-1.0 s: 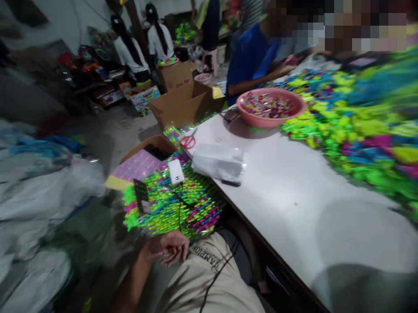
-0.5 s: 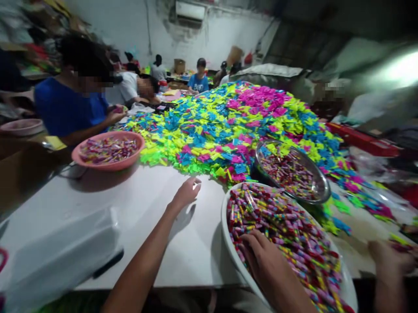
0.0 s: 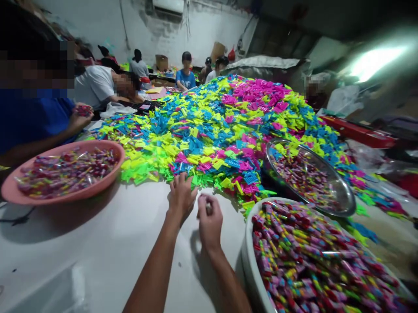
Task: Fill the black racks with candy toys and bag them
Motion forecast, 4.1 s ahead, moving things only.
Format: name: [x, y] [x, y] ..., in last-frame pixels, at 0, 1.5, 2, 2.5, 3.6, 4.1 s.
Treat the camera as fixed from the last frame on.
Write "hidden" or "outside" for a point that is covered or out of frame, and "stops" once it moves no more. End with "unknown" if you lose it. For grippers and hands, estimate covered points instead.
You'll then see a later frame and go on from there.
small candy tube: [209, 207] hidden hidden hidden hidden outside

